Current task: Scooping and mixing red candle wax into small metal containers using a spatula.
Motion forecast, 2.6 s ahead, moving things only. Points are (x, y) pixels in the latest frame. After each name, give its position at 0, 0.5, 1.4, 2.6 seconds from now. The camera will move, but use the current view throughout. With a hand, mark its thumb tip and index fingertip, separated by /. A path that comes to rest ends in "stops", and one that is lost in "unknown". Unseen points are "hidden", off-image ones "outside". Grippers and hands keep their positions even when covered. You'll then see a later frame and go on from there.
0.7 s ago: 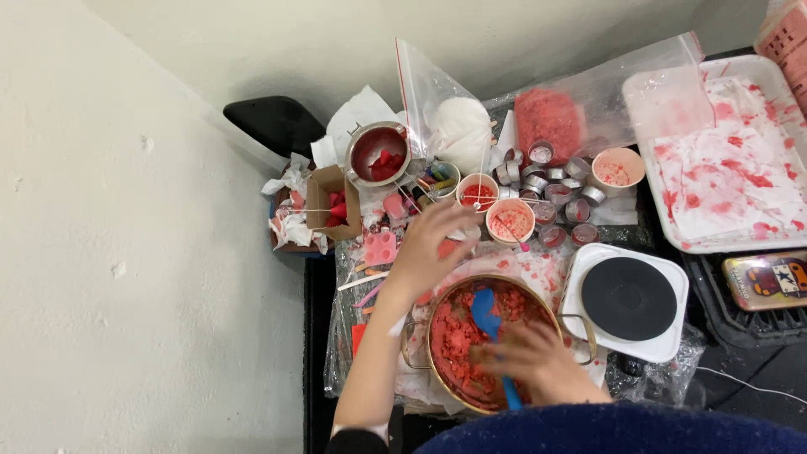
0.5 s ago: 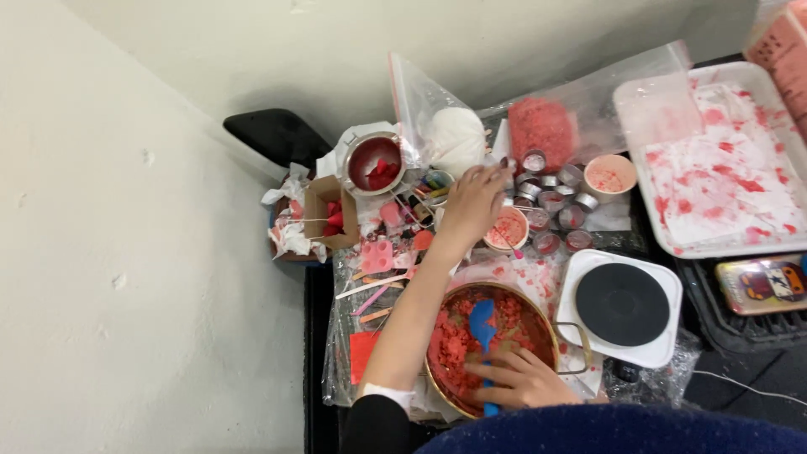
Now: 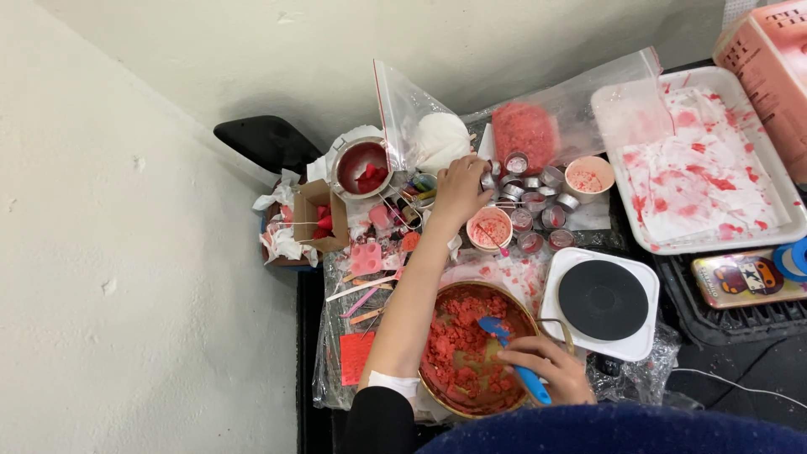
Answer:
blue spatula: (516, 358) (546, 313) (480, 300) (482, 296)
small metal tealight cup: (488, 180) (425, 279) (387, 350) (377, 363)
left hand: (491, 194)/(486, 167) (436, 289)/(428, 259) (395, 353)/(386, 329) (380, 365)/(377, 339)
right hand: (505, 370)/(501, 352) (555, 309)/(559, 300) (489, 286)/(495, 283) (491, 281)/(492, 278)

